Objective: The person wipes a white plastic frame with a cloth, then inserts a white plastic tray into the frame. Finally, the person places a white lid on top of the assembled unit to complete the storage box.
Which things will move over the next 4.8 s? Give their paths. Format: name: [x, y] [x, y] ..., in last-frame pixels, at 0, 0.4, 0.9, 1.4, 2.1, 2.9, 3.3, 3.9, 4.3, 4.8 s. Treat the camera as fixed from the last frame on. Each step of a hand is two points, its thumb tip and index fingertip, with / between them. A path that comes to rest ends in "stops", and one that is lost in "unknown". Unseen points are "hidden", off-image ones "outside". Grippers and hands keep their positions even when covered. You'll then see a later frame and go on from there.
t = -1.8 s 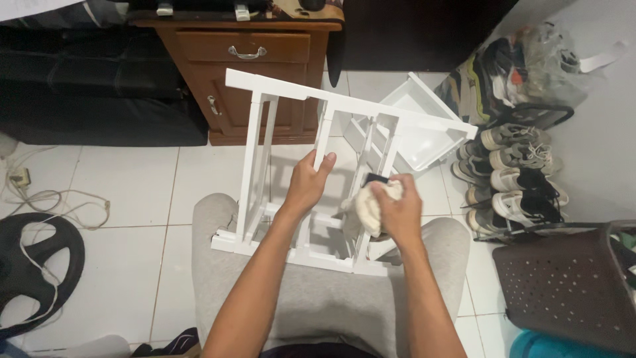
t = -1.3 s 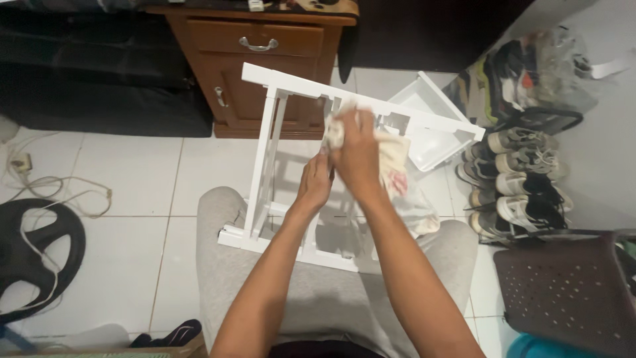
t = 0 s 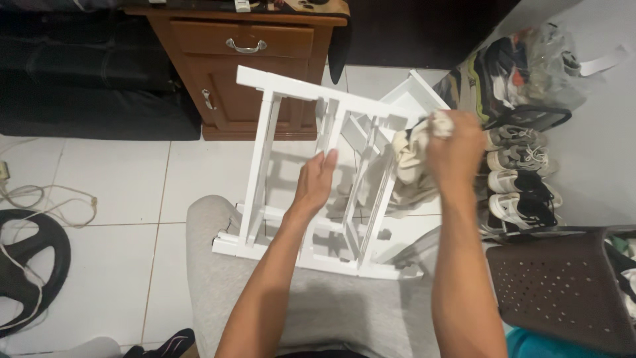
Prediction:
white plastic drawer frame: [320, 179] [310, 140] [332, 148] [353, 166] [323, 197] [316, 169] [323, 190] [317, 206] [315, 208] [322, 209]
cream cleaning cloth: [409, 164] [489, 166] [378, 210] [361, 205] [361, 229] [484, 178] [366, 237] [366, 232] [368, 234] [355, 253]
left hand: [334, 151]/[333, 165] [324, 119]/[316, 136] [334, 171]/[328, 169] [346, 184]/[340, 178] [324, 163]/[331, 176] [318, 136]/[320, 151] [319, 159]/[333, 174] [311, 184]/[327, 195] [308, 187]/[325, 200] [318, 186]/[330, 195]
right hand: [433, 117]/[439, 113] [609, 114]/[595, 121] [340, 157]/[363, 141] [349, 199]/[365, 184] [349, 225]/[356, 220] [573, 148]/[560, 139] [365, 142]/[374, 132] [386, 155]/[395, 152] [398, 157]/[405, 155] [352, 185]/[360, 170]

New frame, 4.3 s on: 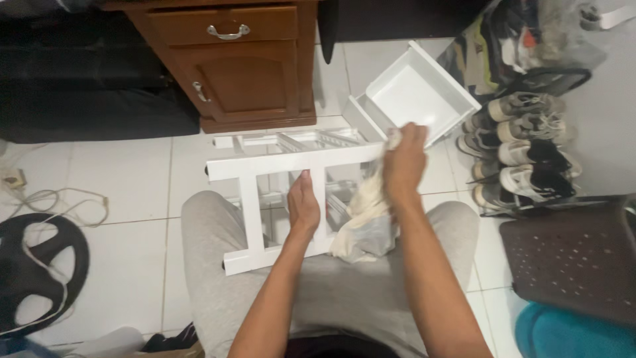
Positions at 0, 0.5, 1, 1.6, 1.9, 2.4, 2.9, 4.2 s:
white plastic drawer frame: [310, 194] [318, 194] [322, 191] [307, 145] [309, 140] [342, 134] [300, 144] [313, 164]
cream cleaning cloth: [366, 217] [353, 237] [357, 232] [386, 194] [359, 214] [347, 225] [403, 215] [372, 216]
left hand: [300, 172]/[320, 185] [310, 171]/[325, 179] [320, 180]/[331, 182] [313, 160]/[331, 169] [324, 178]/[326, 168] [346, 147]/[329, 128] [308, 134]/[307, 146] [317, 168]/[319, 173]
right hand: [393, 133]/[401, 130] [346, 167]/[353, 151] [348, 156]/[349, 143] [380, 122]/[385, 101] [333, 191]/[344, 168] [347, 212]/[346, 199] [459, 166]/[446, 171] [309, 162]/[301, 144]

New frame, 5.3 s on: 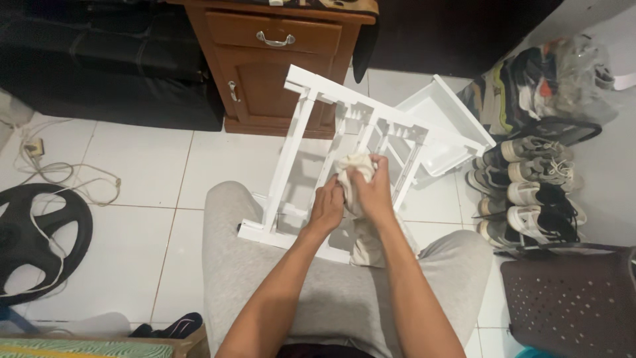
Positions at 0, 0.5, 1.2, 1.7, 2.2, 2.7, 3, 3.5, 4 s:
white plastic drawer frame: [338, 171] [352, 168] [337, 165] [341, 164] [338, 166] [331, 167] [338, 167] [340, 170] [382, 164]
cream cleaning cloth: [358, 194] [358, 201] [333, 211] [334, 213] [333, 219] [372, 208] [358, 224] [364, 215] [386, 191]
left hand: [335, 186]/[341, 182] [297, 131]/[288, 124] [302, 143]/[312, 151] [305, 150]/[316, 156] [307, 147]/[316, 157] [309, 154]/[313, 168] [317, 160]/[322, 169] [328, 167]/[328, 179] [373, 202]/[368, 185]
right hand: [350, 171]/[365, 159] [349, 174]/[368, 160] [327, 140]/[329, 117] [326, 158]/[323, 137] [327, 152]/[328, 133] [407, 136]/[412, 124] [384, 142]/[392, 126] [385, 174]/[378, 178] [372, 192]/[377, 185]

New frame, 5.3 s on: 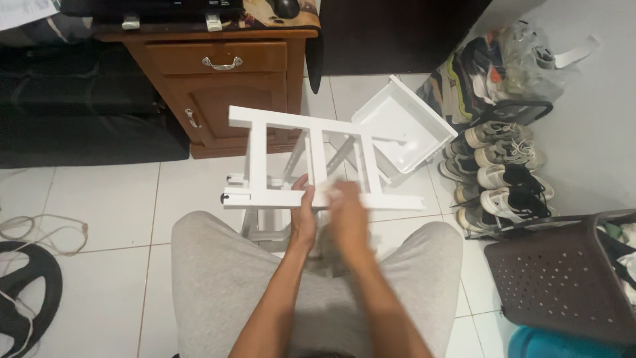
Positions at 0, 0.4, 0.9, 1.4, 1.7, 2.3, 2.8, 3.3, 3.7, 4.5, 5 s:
white plastic drawer frame: [313, 177] [301, 184] [308, 185] [324, 193] [305, 206] [308, 209] [308, 210] [310, 207] [315, 205] [312, 198] [316, 194]
cream cleaning cloth: [328, 244] [353, 244] [364, 249] [369, 255] [373, 251] [360, 246] [362, 247] [362, 245] [388, 245] stops
left hand: [308, 187]/[309, 175] [291, 204]/[295, 187] [286, 205]/[291, 195] [310, 178]/[310, 181] [293, 161]/[312, 187] [291, 177]/[318, 199] [294, 182]/[319, 205] [298, 186]/[319, 210] [302, 185]/[323, 203] [312, 185]/[320, 200] [315, 216]/[304, 223]
right hand: [334, 192]/[337, 182] [380, 193]/[384, 188] [353, 214]/[361, 207] [370, 220]/[385, 210] [389, 206]/[391, 206] [378, 178]/[384, 170] [390, 178]/[397, 173] [387, 182]/[392, 175] [428, 179]/[436, 185] [423, 178]/[433, 178] [434, 189]/[444, 186]

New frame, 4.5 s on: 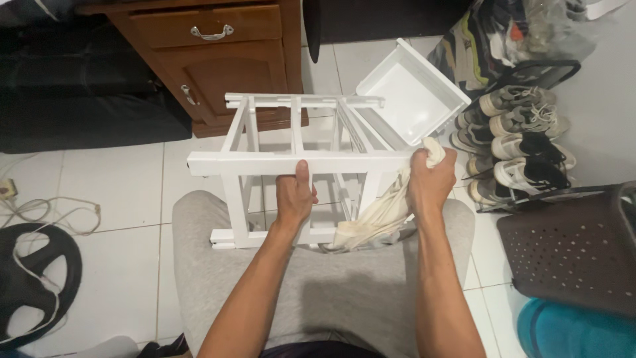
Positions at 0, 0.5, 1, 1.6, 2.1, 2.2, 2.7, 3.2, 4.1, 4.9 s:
white plastic drawer frame: [303, 174] [306, 169] [314, 151] [347, 133] [303, 145] [294, 151] [309, 141] [320, 148] [325, 156] [317, 168]
cream cleaning cloth: [380, 217] [382, 219] [387, 232] [378, 217] [324, 203] [337, 194] [304, 241] [377, 239] [358, 212] [324, 231]
left hand: [301, 160]/[313, 176] [305, 193]/[294, 201] [398, 131]/[376, 151] [320, 139]/[339, 163] [300, 156]/[312, 177] [303, 165]/[304, 181] [279, 164]/[290, 184] [276, 165]/[290, 187] [328, 137]/[328, 144] [286, 160]/[305, 159]
right hand: [422, 150]/[434, 149] [434, 160]/[445, 157] [443, 195]/[461, 188] [382, 140]/[396, 134] [321, 196]/[322, 188] [345, 164]/[353, 157] [318, 237]/[325, 224] [365, 171]/[373, 169] [365, 188]/[368, 188] [293, 163]/[293, 145]

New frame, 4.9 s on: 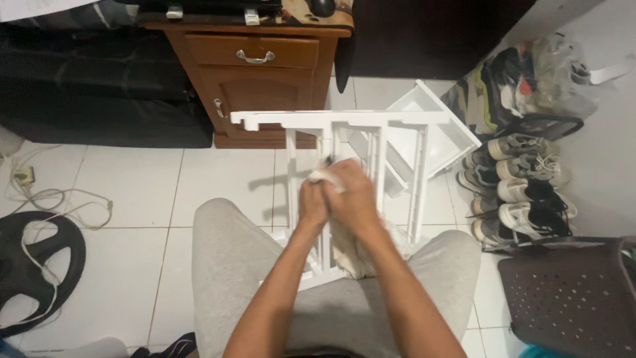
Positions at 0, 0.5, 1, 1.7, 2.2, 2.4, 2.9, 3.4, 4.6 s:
cream cleaning cloth: [350, 244] [363, 227] [358, 232] [374, 213] [377, 216] [365, 230] [359, 224] [354, 238] [379, 241]
left hand: [322, 173]/[335, 174] [340, 176]/[339, 192] [331, 162]/[342, 180] [325, 162]/[337, 187] [328, 160]/[343, 189] [319, 157]/[333, 187] [328, 163]/[336, 186] [326, 164]/[344, 184] [323, 167]/[337, 169]
right hand: [328, 176]/[330, 160] [347, 125]/[333, 114] [350, 144]/[343, 122] [407, 127]/[412, 120] [402, 134]/[408, 132] [386, 175]/[392, 170] [342, 125]/[342, 116] [342, 159]/[345, 136] [331, 225]/[336, 225]

